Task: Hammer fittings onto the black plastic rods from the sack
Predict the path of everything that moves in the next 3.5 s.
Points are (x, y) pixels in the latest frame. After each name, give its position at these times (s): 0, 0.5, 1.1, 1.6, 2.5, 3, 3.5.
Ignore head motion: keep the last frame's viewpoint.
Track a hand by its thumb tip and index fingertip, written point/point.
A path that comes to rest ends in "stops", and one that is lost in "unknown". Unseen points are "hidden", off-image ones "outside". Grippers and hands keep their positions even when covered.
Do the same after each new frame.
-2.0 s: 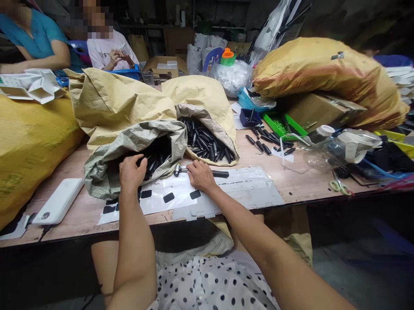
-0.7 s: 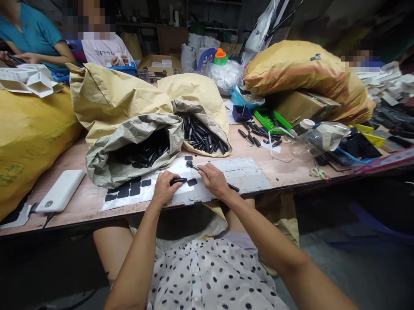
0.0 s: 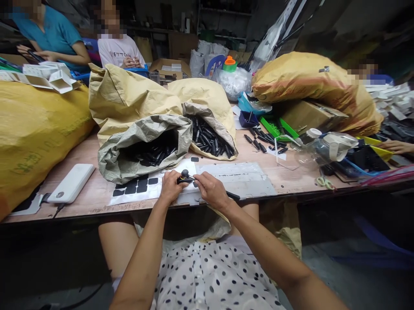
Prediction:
small hammer with black grip: (208, 185) (210, 171) (209, 171) (208, 170) (207, 170) (208, 171) (211, 178)
black plastic rod: (183, 180) (184, 181) (200, 232) hidden hidden hidden hidden
black plastic rod: hidden hidden hidden hidden (163, 168) (181, 178) (183, 180)
left hand: (185, 183)/(185, 181) (185, 183)/(187, 180) (198, 235)/(200, 231) (196, 231)/(197, 230) (163, 171)/(165, 169) (180, 182)/(181, 175) (184, 181)/(184, 178)
right hand: (195, 181)/(190, 178) (198, 168)/(194, 166) (197, 169)/(195, 166) (196, 169)/(195, 167) (196, 168)/(194, 167) (196, 168)/(194, 166) (199, 172)/(194, 169)

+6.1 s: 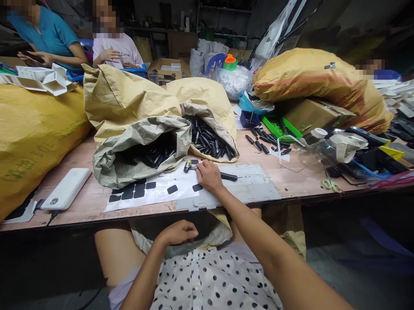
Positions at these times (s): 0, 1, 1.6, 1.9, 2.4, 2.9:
small hammer with black grip: (209, 172) (209, 171) (214, 174) (215, 189) (215, 190) (211, 183)
black plastic rod: hidden (175, 177) (183, 182) stops
right hand: (197, 170)/(196, 168) (196, 169)/(195, 167) (201, 171)/(195, 166) (203, 182)/(195, 177) (203, 183)/(194, 178) (197, 178)/(190, 173)

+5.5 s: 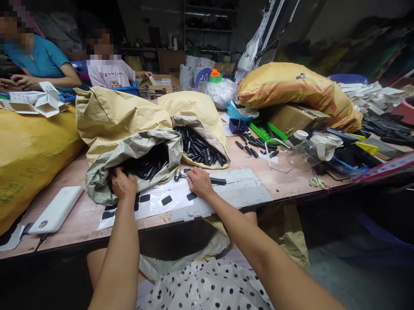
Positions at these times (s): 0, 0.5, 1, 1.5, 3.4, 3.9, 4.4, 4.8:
small hammer with black grip: (199, 179) (199, 178) (210, 190) (209, 192) (204, 177) stops
right hand: (187, 177)/(186, 177) (188, 177)/(186, 177) (196, 184)/(190, 181) (194, 189)/(187, 185) (192, 176)/(191, 174) stops

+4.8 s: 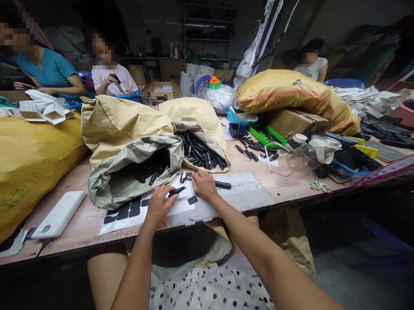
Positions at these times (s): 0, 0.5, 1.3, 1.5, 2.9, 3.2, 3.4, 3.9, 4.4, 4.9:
small hammer with black grip: (204, 182) (207, 183) (210, 198) (206, 202) (201, 182) (201, 182) (204, 183) (203, 183) (203, 183) (210, 185)
left hand: (174, 194)/(175, 191) (181, 199)/(182, 195) (181, 198)/(184, 194) (181, 198)/(182, 198) (191, 233)/(188, 240) (198, 238)/(195, 237) (200, 255)/(204, 253) (156, 176)/(154, 177) (181, 195)/(181, 194) (182, 197)/(183, 194)
right hand: (192, 180)/(191, 178) (194, 179)/(191, 178) (196, 195)/(188, 189) (191, 199)/(183, 194) (189, 181)/(188, 179) (190, 181)/(189, 179) (191, 181)/(189, 179) (191, 181)/(189, 179) (191, 181)/(189, 179) (195, 182)/(190, 177)

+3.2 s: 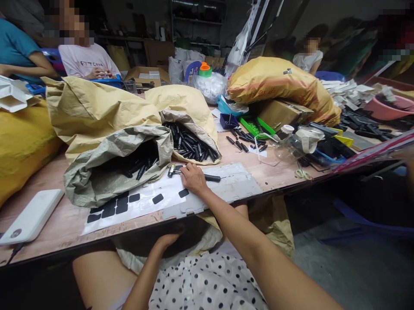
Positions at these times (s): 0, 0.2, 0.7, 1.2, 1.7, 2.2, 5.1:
small hammer with black grip: (193, 175) (196, 175) (195, 176) (195, 175) (202, 177) (204, 191) (195, 175)
left hand: (190, 228)/(188, 228) (192, 245)/(197, 242) (145, 170)/(144, 171) (172, 189)/(173, 187) stops
right hand: (181, 174)/(180, 172) (183, 174)/(181, 172) (182, 174)/(181, 172) (182, 174)/(181, 172) (187, 175)/(182, 170) (189, 187)/(183, 184) (181, 174)/(181, 171)

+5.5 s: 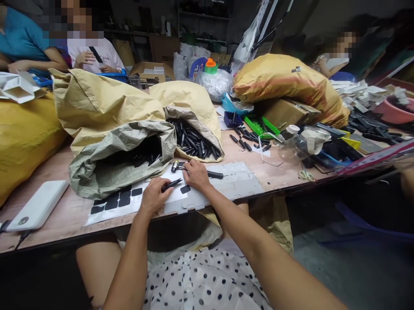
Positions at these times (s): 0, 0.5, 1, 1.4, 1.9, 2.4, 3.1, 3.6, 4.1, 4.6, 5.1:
small hammer with black grip: (196, 171) (201, 176) (203, 188) (197, 188) (201, 174) stops
black plastic rod: hidden hidden hidden hidden hidden hidden hidden hidden hidden (141, 165) (173, 185)
left hand: (170, 187)/(171, 184) (173, 185)/(174, 182) (173, 184)/(175, 181) (172, 186)/(173, 185) (173, 186)/(174, 182) (171, 182)/(164, 192) unknown
right hand: (183, 170)/(183, 168) (187, 171)/(184, 169) (189, 183)/(184, 181) (182, 184)/(178, 182) (188, 170)/(185, 168) stops

